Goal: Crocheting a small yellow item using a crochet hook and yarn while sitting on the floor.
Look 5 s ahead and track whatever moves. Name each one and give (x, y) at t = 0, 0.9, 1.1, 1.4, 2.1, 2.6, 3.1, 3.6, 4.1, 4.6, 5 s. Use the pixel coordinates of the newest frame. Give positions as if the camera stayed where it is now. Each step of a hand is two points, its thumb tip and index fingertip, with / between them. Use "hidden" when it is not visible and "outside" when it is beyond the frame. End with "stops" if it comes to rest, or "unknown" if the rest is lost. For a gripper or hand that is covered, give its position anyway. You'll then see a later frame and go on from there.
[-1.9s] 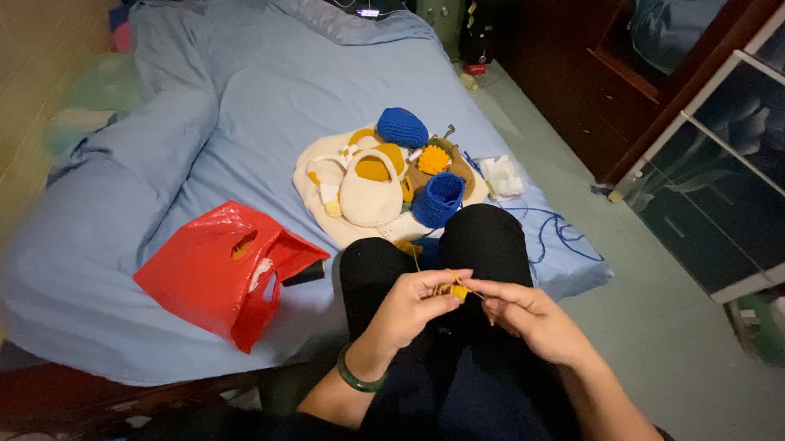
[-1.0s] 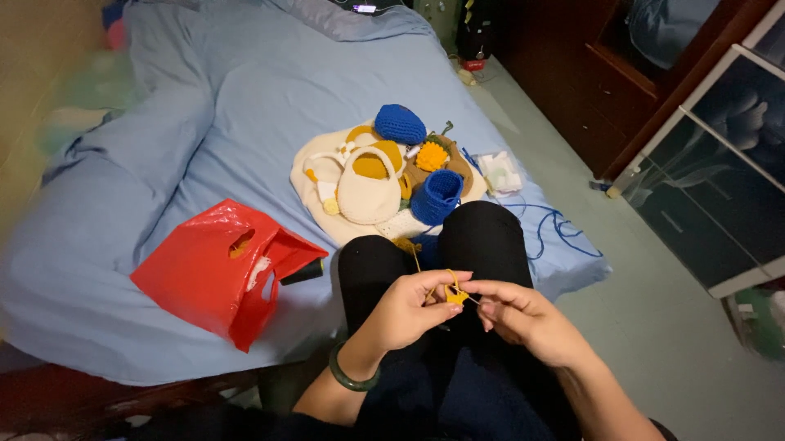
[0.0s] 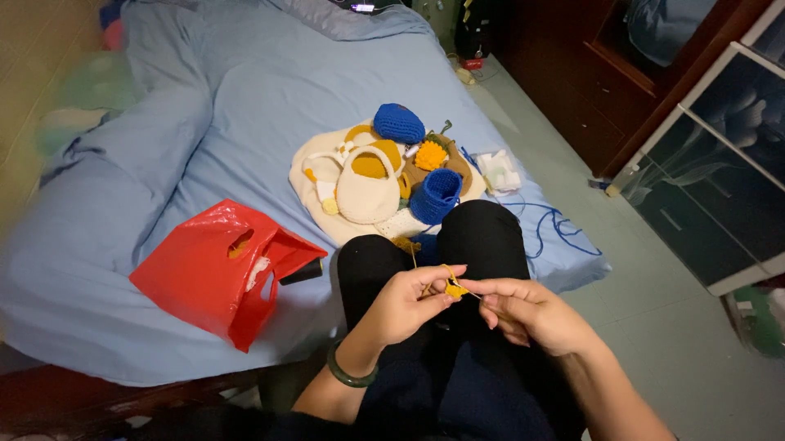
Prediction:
small yellow crochet piece with its yarn: (455, 292) (453, 291) (452, 291) (456, 288) (479, 270) (492, 262) (483, 292) (467, 309) (461, 298) stops
crochet hook with yellow handle: (481, 299) (479, 297) (478, 297) (480, 297) (503, 280) (517, 274) (508, 298) (495, 316) stops
left hand: (451, 302)/(465, 273) (450, 302)/(465, 272) (451, 302)/(465, 273) (450, 300)/(464, 274) (431, 340)/(446, 341) (441, 363)/(445, 354) (451, 307)/(451, 279) (452, 302)/(474, 280) (459, 307)/(471, 280) (456, 303)/(467, 277) (455, 302)/(466, 276)
right hand: (492, 298)/(463, 286) (487, 296)/(458, 289) (485, 296)/(459, 291) (489, 296)/(461, 287) (511, 286)/(486, 264) (523, 280)/(499, 258) (516, 303)/(489, 281) (507, 325)/(472, 299) (496, 319)/(477, 300) (497, 318)/(470, 294) (498, 319)/(474, 292)

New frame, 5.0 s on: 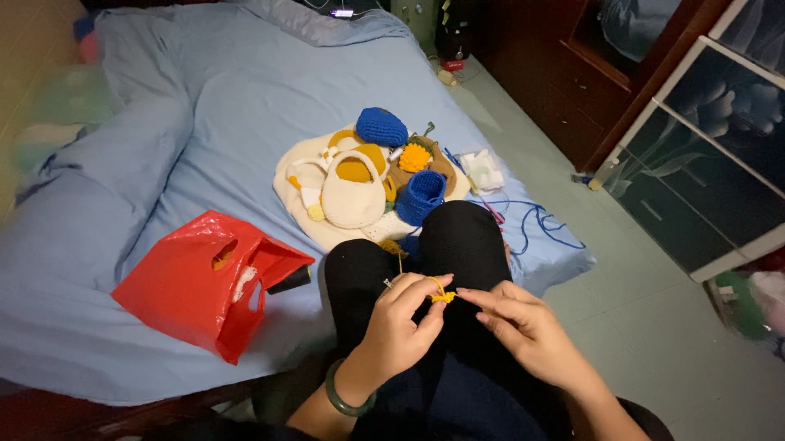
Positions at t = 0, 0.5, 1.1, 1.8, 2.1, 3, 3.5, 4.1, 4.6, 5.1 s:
left hand: (441, 305)/(450, 279) (447, 311)/(452, 273) (443, 304)/(433, 250) stops

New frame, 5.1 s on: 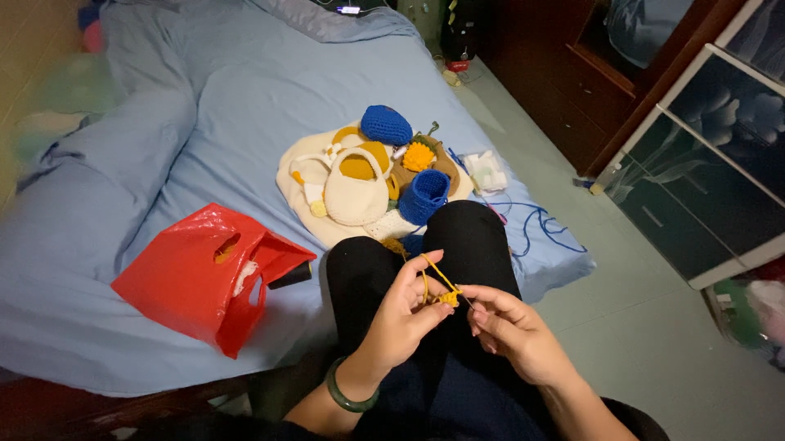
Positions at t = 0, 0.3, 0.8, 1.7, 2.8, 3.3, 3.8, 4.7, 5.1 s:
crochet hook with yellow handle: (476, 311) (477, 310) (476, 312) (477, 313) (476, 314) (476, 314) (484, 305) (501, 275) (486, 257)
left hand: (447, 310)/(441, 255) (446, 310)/(441, 255) (447, 311)/(442, 257) (445, 315)/(444, 260) (452, 315)/(447, 260) (443, 309)/(443, 258) (437, 306)/(440, 258) (455, 320)/(458, 279) (454, 319)/(459, 296)
right hand: (479, 312)/(460, 291) (480, 311)/(462, 291) (481, 312)/(462, 294) (480, 313)/(465, 298) (475, 315)/(461, 299) (478, 314)/(459, 293) (480, 318)/(471, 283) (484, 246)/(477, 257) (465, 241)/(461, 249)

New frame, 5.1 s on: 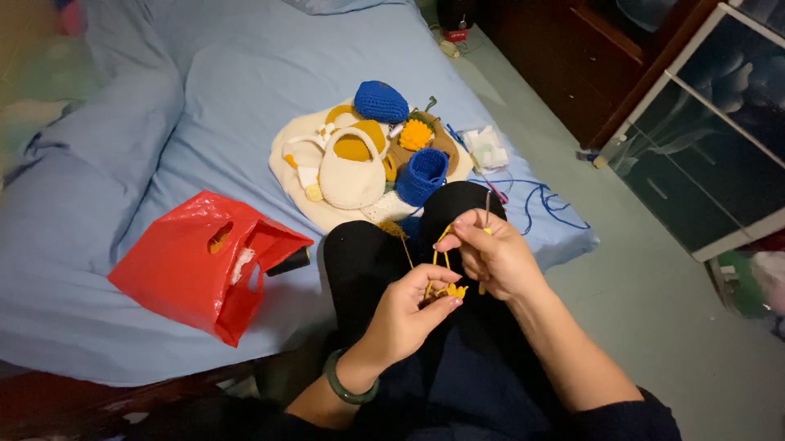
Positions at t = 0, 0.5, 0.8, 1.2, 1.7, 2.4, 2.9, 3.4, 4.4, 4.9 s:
small yellow crochet piece with its yarn: (455, 292) (453, 296) (454, 297) (447, 283) (451, 294) (455, 294) (468, 288) (479, 285) (453, 288) (455, 306)
crochet hook with yellow handle: (486, 239) (470, 239) (468, 241) (489, 274) (481, 312) (482, 307) (497, 313) (509, 312) (480, 305) (480, 310)
left hand: (454, 304)/(458, 281) (454, 307)/(459, 275) (456, 309)/(461, 278) (446, 292)/(454, 284) (446, 298)/(450, 301) (446, 303)/(457, 296) (447, 305)/(455, 301) (441, 299)/(446, 298) (392, 260)/(378, 247) (436, 310)/(431, 325)
right hand: (464, 223)/(460, 232) (446, 229)/(442, 236) (441, 233)/(438, 240) (488, 254)/(473, 240) (487, 320)/(458, 283) (480, 307)/(460, 283) (487, 290)/(472, 287) (497, 287)/(481, 283) (471, 290)/(456, 285) (474, 307)/(459, 301)

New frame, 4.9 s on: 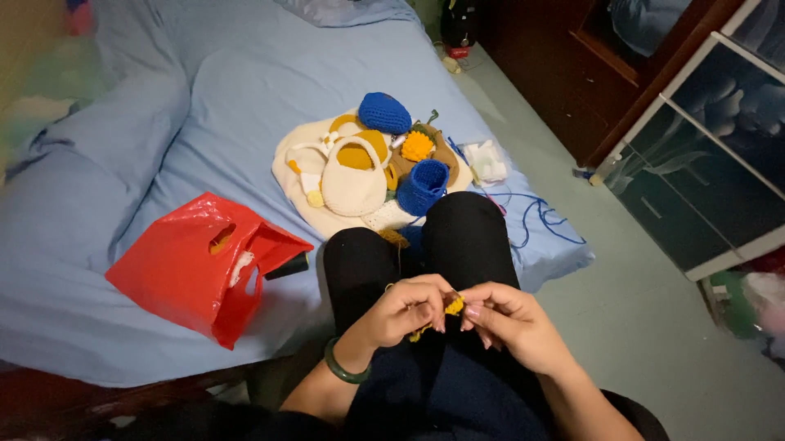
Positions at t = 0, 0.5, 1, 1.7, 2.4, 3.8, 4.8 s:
small yellow crochet piece with its yarn: (454, 306) (470, 315) (454, 298) (458, 302) (455, 301) (446, 302) (447, 302)
crochet hook with yellow handle: (478, 311) (490, 322) (475, 310) (478, 313) (481, 321) (478, 318) (477, 315)
left hand: (436, 309)/(431, 325) (410, 300)/(419, 331) (451, 307)/(456, 270) (450, 313)/(459, 277) (446, 310)/(458, 273) (439, 305)/(450, 278) (440, 305)/(448, 274)
right hand: (473, 308)/(457, 303) (486, 314)/(469, 306) (472, 314)/(459, 298) (479, 310)/(468, 304) (482, 301)/(465, 298) (487, 329)/(458, 309) (478, 324)/(458, 304)

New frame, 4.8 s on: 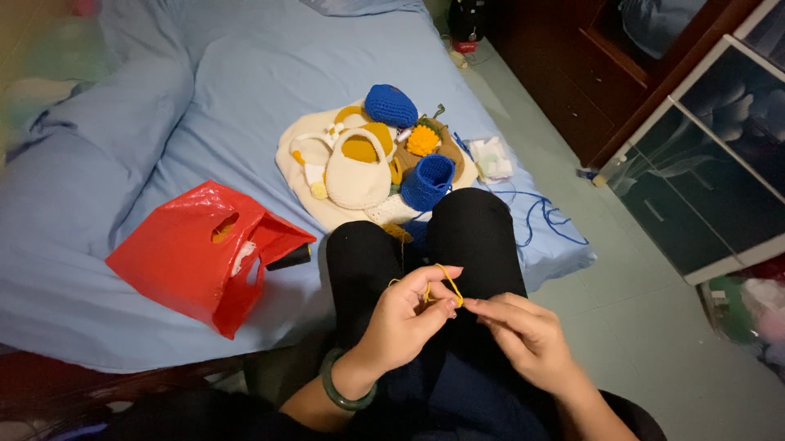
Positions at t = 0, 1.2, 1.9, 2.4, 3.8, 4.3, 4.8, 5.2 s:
left hand: (451, 306)/(460, 275) (453, 305)/(458, 285) (455, 303)/(454, 291) (451, 298)/(454, 265) (453, 304)/(465, 275) stops
right hand: (487, 326)/(468, 305) (487, 322)/(469, 300) (478, 312)/(469, 295) (472, 309)/(467, 294) (488, 313)/(468, 295) (489, 314)/(469, 294) (495, 329)/(466, 301) (487, 324)/(466, 297)

